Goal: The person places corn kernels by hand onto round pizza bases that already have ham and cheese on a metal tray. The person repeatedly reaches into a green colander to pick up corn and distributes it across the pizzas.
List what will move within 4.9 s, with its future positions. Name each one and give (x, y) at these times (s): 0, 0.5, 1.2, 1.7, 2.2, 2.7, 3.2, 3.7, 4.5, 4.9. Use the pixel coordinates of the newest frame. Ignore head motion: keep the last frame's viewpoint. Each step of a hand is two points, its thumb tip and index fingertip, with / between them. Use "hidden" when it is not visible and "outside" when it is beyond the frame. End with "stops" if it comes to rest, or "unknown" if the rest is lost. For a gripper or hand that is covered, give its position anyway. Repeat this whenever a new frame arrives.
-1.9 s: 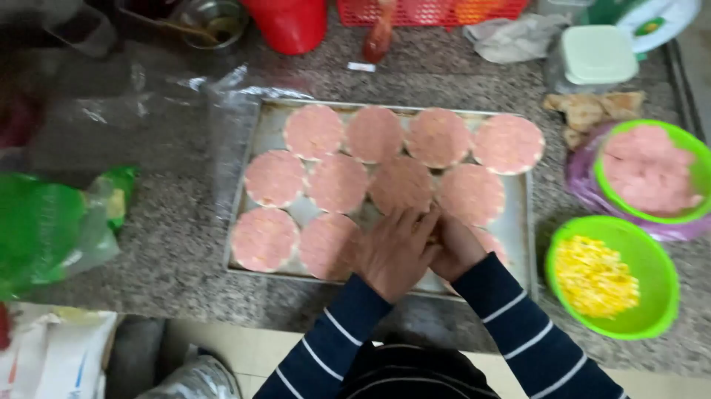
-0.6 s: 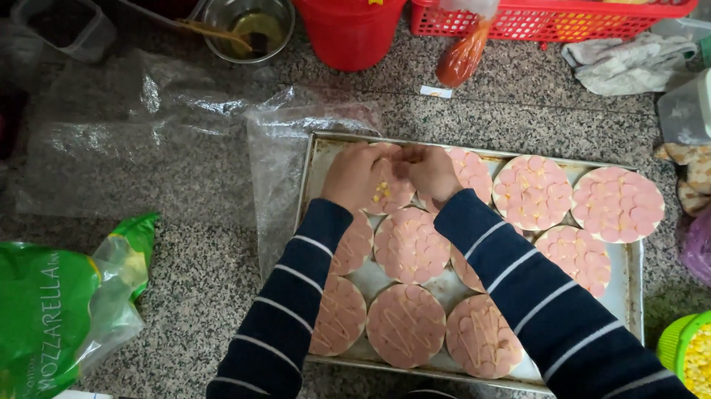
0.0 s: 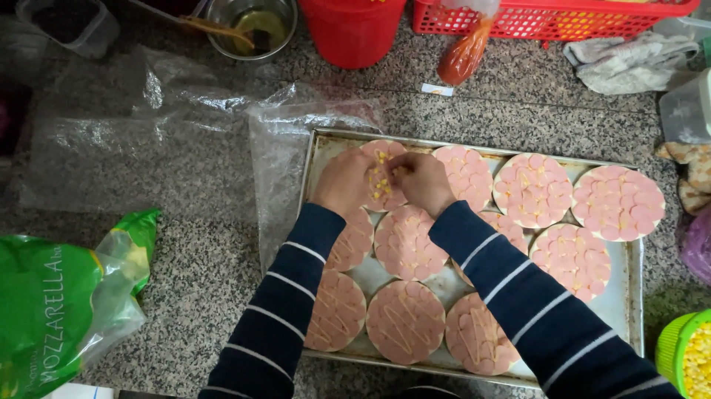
left hand: (375, 174)/(372, 170) (381, 159)/(380, 155) (370, 161)/(376, 155) (368, 167)/(376, 156) (376, 179)/(377, 149) (393, 161)/(386, 157) (370, 176)/(369, 179) (361, 168)/(363, 165) (568, 326)/(570, 311) (679, 372)/(650, 322)
right hand: (397, 171)/(386, 166) (403, 172)/(397, 165) (401, 178)/(394, 171) (405, 175)/(396, 168) (387, 172)/(383, 164) (395, 151)/(389, 146) (409, 166)/(402, 155) (394, 165)/(395, 156) (671, 329)/(649, 321) (665, 352)/(696, 335)

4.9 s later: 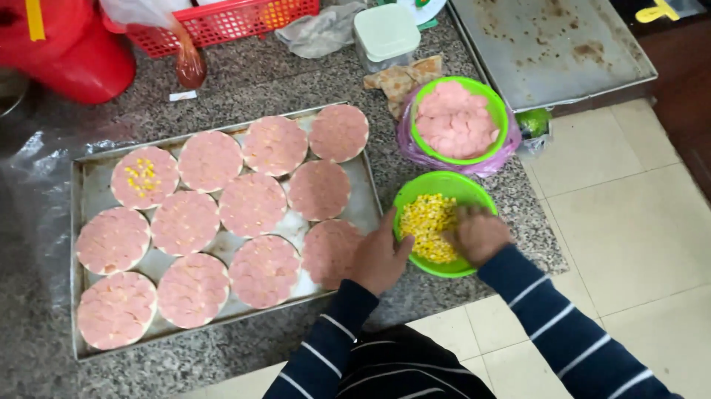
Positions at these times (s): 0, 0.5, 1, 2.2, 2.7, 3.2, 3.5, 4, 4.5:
handful of yellow corn kernels: hidden hidden (454, 211) (243, 188) (232, 165) (231, 156) (229, 161) (234, 156) (229, 162)
left hand: (408, 235)/(392, 209) (408, 236)/(393, 207) (400, 236)/(394, 221) (208, 176)/(216, 179) (221, 154)/(228, 157) (217, 142)/(225, 137) (215, 160)/(225, 159) (217, 135)/(227, 135) (213, 161)/(221, 159)
right hand: (441, 232)/(460, 210) (444, 207)/(445, 211) (444, 201)/(443, 208) (233, 172)/(234, 182) (224, 159)/(236, 160) (237, 146)/(236, 146) (243, 155)/(239, 154) stops

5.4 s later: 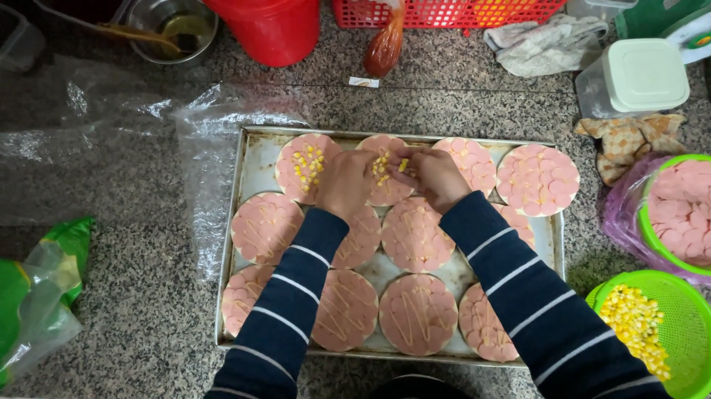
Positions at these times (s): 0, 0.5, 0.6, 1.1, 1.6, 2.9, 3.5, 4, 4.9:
left hand: (370, 165)/(381, 156) (399, 151)/(398, 152) (400, 154)/(400, 155) (380, 145)/(377, 144) (374, 171)/(373, 179) (379, 168)/(378, 169) (367, 158)/(371, 156) (362, 170)/(366, 162) outside/(227, 371)
right hand: (406, 160)/(396, 152) (393, 160)/(394, 151) (392, 157)/(396, 153) (396, 160)/(396, 152) (401, 164)/(398, 155) (401, 170)/(392, 165) (422, 147)/(409, 140) (405, 151)/(393, 145) (240, 296)/(230, 276)

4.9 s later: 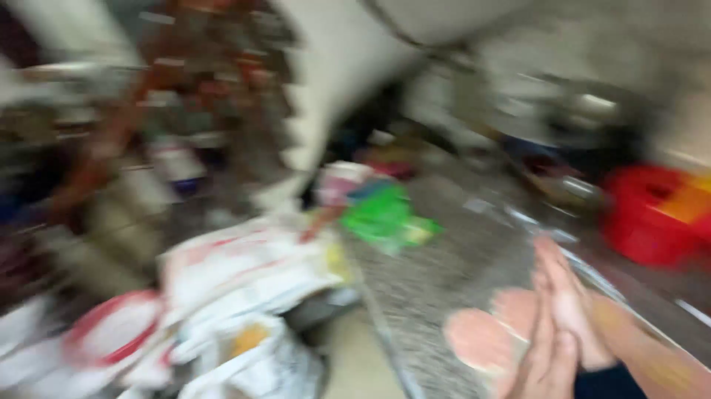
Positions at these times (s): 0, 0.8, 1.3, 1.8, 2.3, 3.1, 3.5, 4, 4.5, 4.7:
left hand: (559, 337)/(535, 294) (174, 384)/(204, 329) outside outside outside outside outside outside outside outside
right hand: (520, 303)/(518, 294) outside/(207, 358) outside outside outside outside outside outside outside outside

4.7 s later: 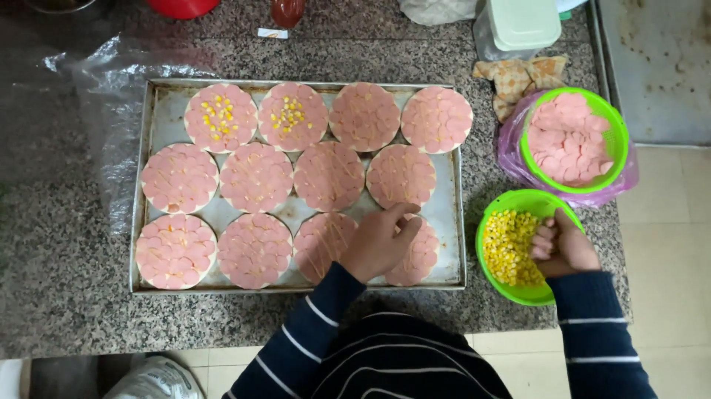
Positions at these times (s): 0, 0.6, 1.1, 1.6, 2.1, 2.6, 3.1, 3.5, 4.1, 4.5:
handful of yellow corn kernels: (550, 241) (381, 149) (376, 123) (370, 122) (367, 114) (367, 112) (374, 105) (372, 117) (372, 119) (366, 115)
left hand: (419, 221)/(420, 209) (386, 140)/(379, 125) (376, 117)/(377, 110) (362, 109)/(368, 105) (355, 113)/(361, 111) (361, 129)/(371, 123) (377, 110)/(378, 92) (375, 100)/(379, 98) (370, 97)/(377, 91) (353, 113)/(358, 106)
right hand: (553, 206)/(549, 223) (376, 131)/(373, 138) (369, 114)/(376, 117) (375, 109)/(377, 106) (384, 112)/(381, 106) (386, 111)/(379, 105) (375, 96)/(370, 97) (373, 102)/(375, 97) (391, 115)/(388, 111) (377, 132)/(376, 124)

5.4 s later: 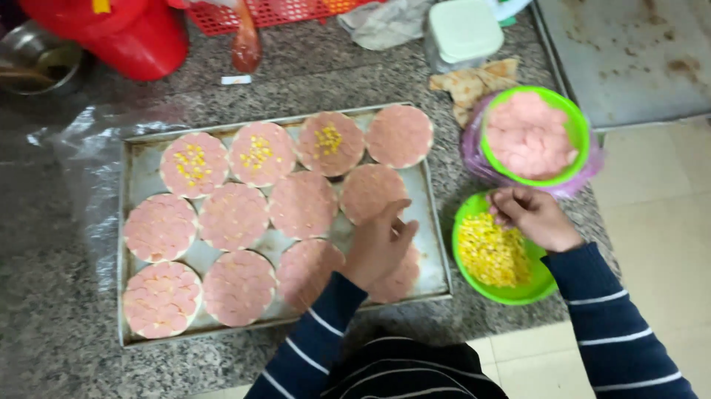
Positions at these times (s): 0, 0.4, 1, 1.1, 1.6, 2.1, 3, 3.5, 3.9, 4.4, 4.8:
handful of yellow corn kernels: hidden hidden (501, 228) (502, 230) (505, 244) (423, 159) (406, 143) stops
left hand: (412, 221)/(408, 201) (462, 246)/(439, 220) (455, 237)/(439, 220) (455, 234)/(440, 217) (473, 226)/(465, 208) (422, 162)/(417, 150) (398, 133)/(402, 126) (398, 140)/(401, 138) (394, 127)/(397, 124) (386, 131)/(395, 125) (387, 129)/(400, 118)
right hand: (496, 198)/(490, 204) (464, 257)/(490, 240) (499, 219)/(489, 223) (502, 213)/(491, 226) (488, 219)/(484, 234) (420, 145)/(410, 153) (416, 123)/(411, 119) (417, 128)/(411, 125) (421, 132)/(413, 130) (420, 124)/(413, 123) (421, 121)/(412, 121)

